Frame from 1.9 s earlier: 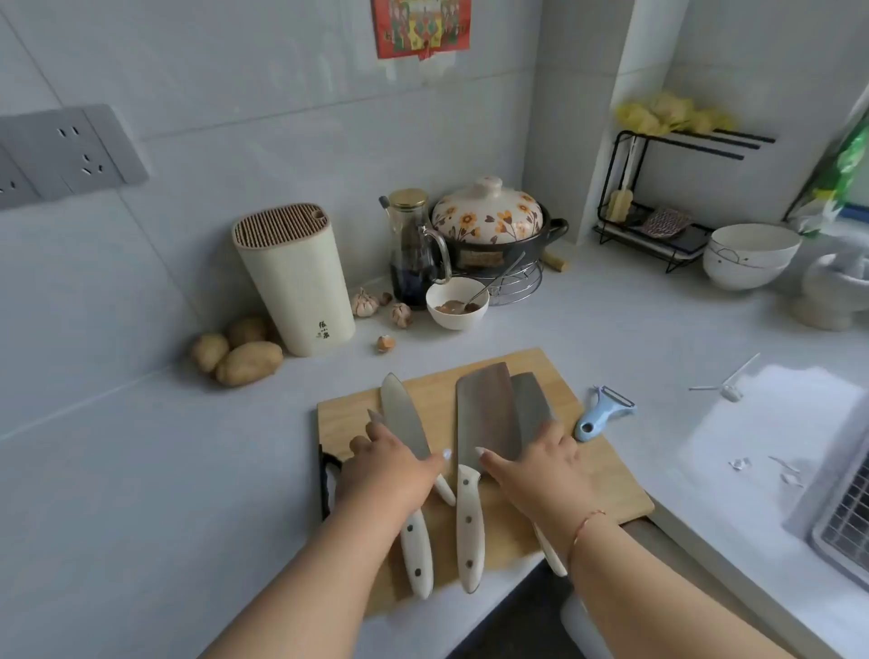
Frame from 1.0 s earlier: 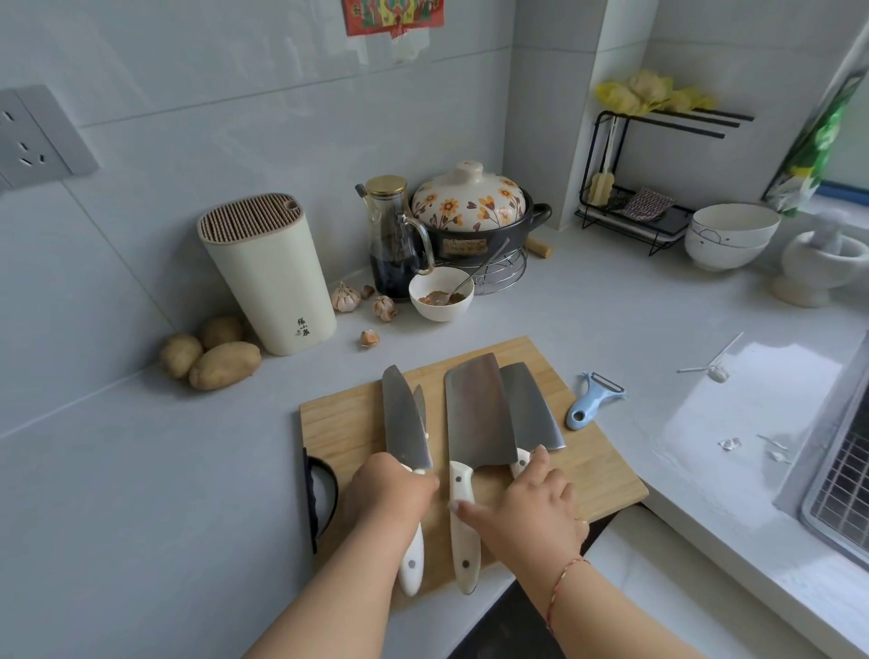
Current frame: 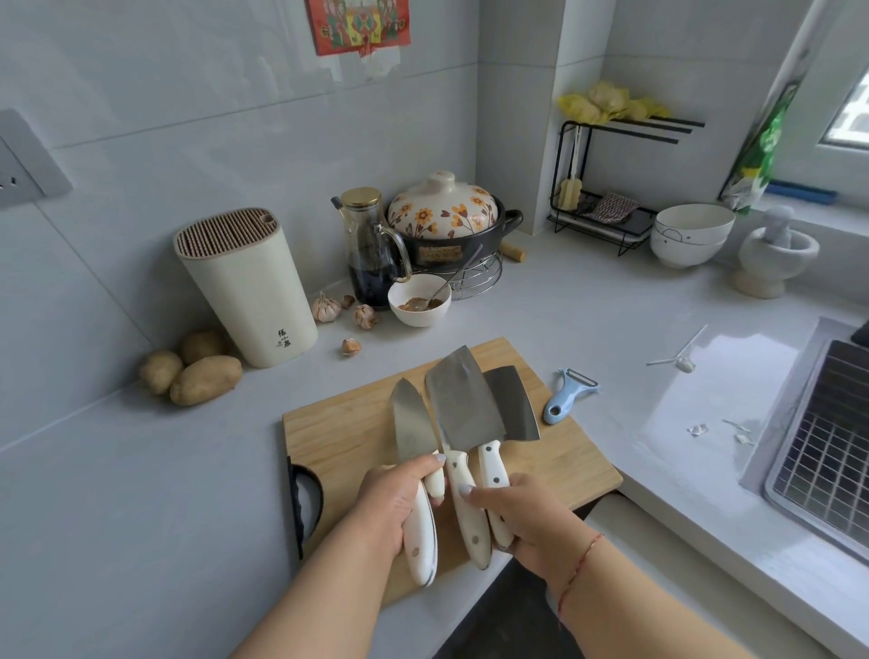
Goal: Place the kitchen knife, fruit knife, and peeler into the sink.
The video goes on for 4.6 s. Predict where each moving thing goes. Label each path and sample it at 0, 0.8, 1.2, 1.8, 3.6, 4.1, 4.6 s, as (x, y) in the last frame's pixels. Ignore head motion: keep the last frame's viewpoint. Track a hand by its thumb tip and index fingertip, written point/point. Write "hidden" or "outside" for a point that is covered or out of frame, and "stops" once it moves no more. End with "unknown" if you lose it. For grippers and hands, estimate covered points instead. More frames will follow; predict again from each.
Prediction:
white-handled kitchen knife and fruit knife: (418, 465) (523, 409) (801, 440) outside outside outside outside
pair of white-handled cleavers: (477, 438) (620, 408) outside outside hidden outside outside
left hand: (442, 460)/(442, 479) (555, 419)/(548, 432) (847, 456)/(824, 467) outside outside outside outside
right hand: (457, 492)/(475, 490) (572, 457)/(569, 444) outside/(857, 505) outside unknown

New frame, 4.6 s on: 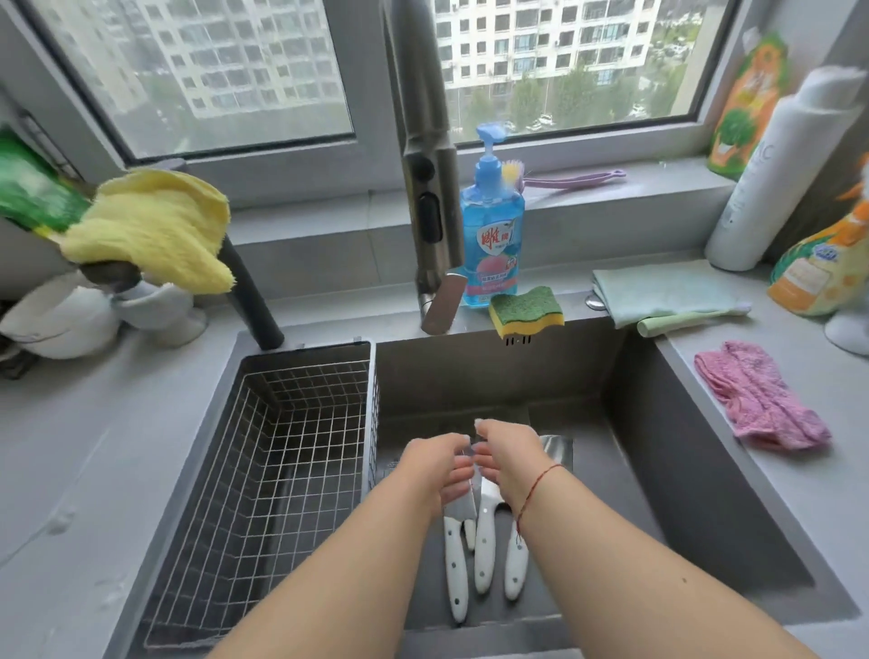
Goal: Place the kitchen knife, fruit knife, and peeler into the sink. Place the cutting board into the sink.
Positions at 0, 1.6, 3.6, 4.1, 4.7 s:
blue peeler: hidden outside (546, 541) hidden hidden
left hand: (467, 442)/(471, 451) outside (508, 478)/(511, 484) (391, 432)/(401, 435) outside
right hand: (473, 429)/(473, 438) outside (563, 503)/(563, 496) (408, 388)/(399, 400) outside

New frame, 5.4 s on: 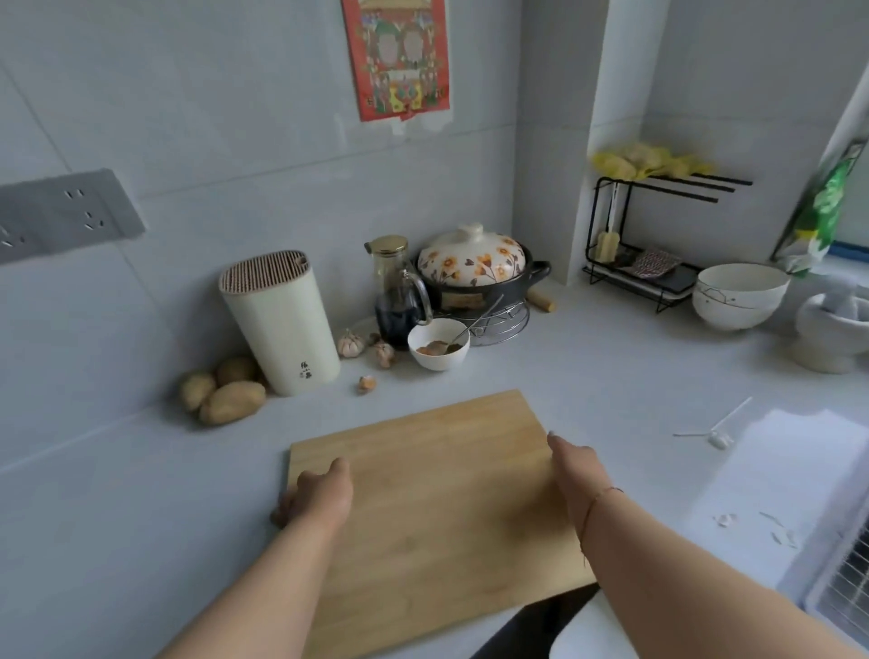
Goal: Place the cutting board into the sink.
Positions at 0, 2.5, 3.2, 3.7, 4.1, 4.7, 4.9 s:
wooden cutting board: (441, 510) hidden outside outside outside outside outside

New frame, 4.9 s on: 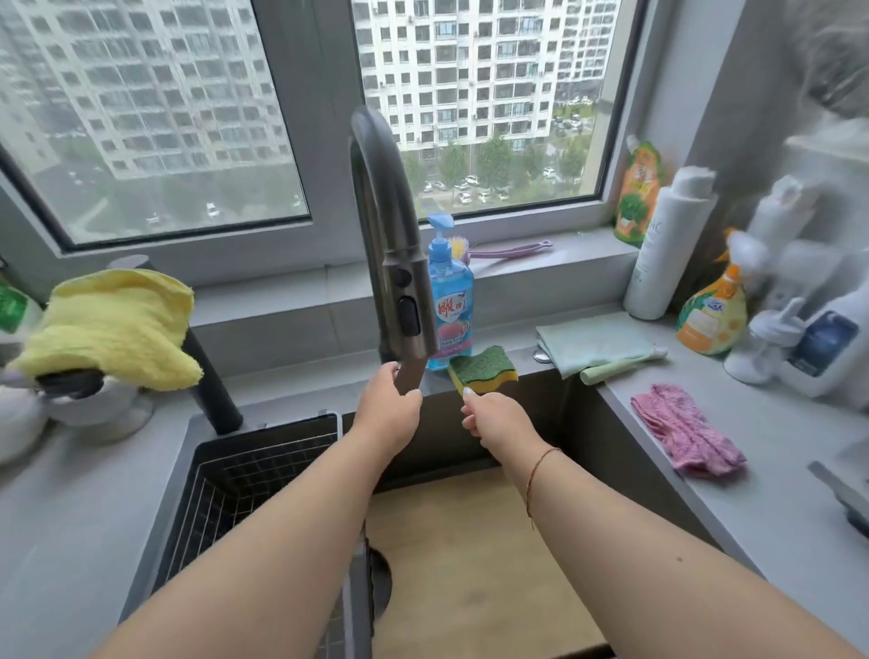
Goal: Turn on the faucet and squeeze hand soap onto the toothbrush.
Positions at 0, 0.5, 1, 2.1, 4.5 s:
pale green toothbrush: (619, 365) (619, 365) (619, 360) (561, 324) (534, 270)
left hand: (415, 388)/(396, 358) (427, 363)/(425, 343) (417, 363)/(415, 354) (416, 352)/(412, 356) (420, 280)/(413, 251)
right hand: (469, 389)/(462, 415) (524, 388)/(530, 412) (574, 361)/(580, 370) (544, 342)/(547, 344) (539, 246)/(536, 259)

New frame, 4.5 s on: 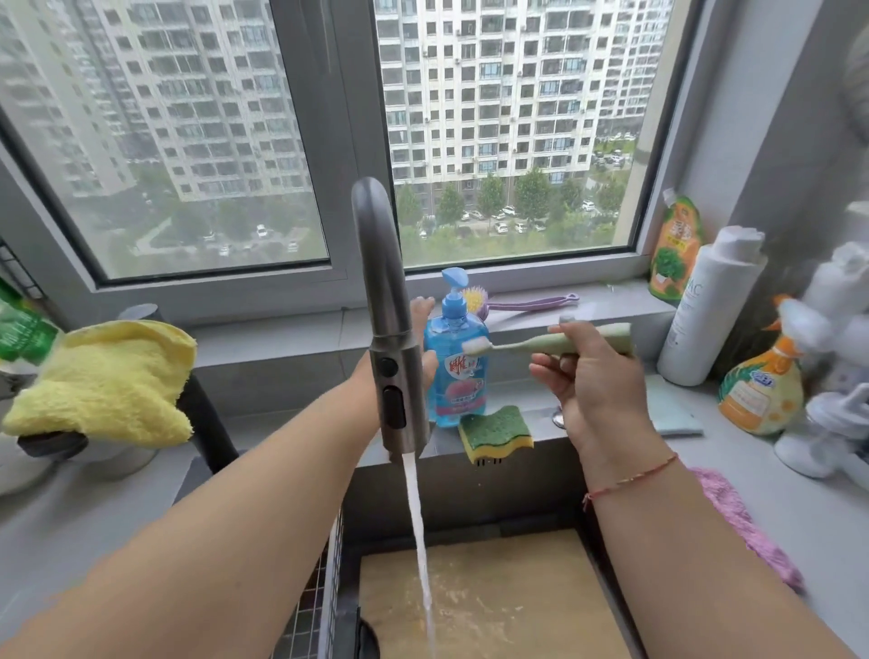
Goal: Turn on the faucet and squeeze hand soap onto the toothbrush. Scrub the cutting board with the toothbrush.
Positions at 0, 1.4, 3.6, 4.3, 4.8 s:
wooden cutting board: (482, 605) (482, 605) outside outside (454, 638)
pale green toothbrush: (550, 342) (533, 310) (468, 495) (496, 545) (471, 598)
left hand: (428, 342)/(423, 309) (433, 311)/(463, 268) (385, 596)/(381, 616) (403, 561)/(417, 608) (349, 522)/(363, 560)
right hand: (555, 319)/(552, 333) (537, 298)/(528, 311) (482, 479)/(475, 492) (533, 505)/(488, 527) (482, 615)/(469, 580)

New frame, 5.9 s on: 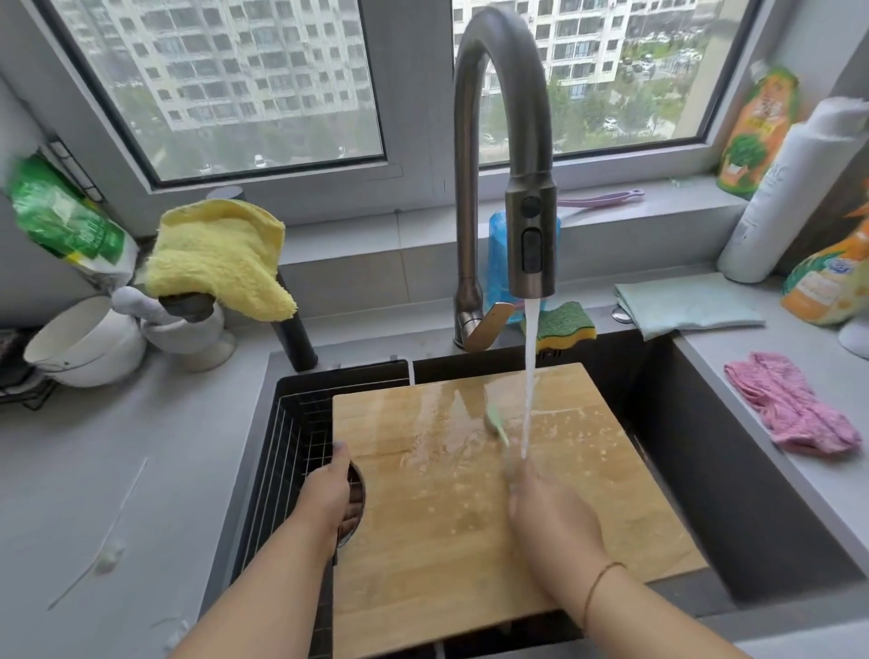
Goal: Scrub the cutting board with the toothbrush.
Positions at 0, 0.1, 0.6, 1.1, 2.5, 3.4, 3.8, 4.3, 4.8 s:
wooden cutting board: (496, 503) (496, 500) (506, 490) (500, 492) (522, 499) stops
pale green toothbrush: (511, 455) (461, 479) (488, 448) (506, 440) (481, 430) (426, 480) (443, 485) (465, 519) (467, 509)
left hand: (343, 433)/(362, 471) (340, 434)/(357, 464) (341, 445)/(351, 464) (341, 440)/(357, 462) (363, 429)/(378, 454) (363, 429)/(386, 458) (361, 429)/(380, 450) stops
right hand: (521, 479)/(510, 445) (474, 507)/(468, 451) (499, 481)/(487, 440) (521, 474)/(512, 435) (493, 433)/(488, 419) (446, 506)/(430, 446) (460, 508)/(442, 458) (492, 534)/(454, 503) (482, 521)/(451, 493)

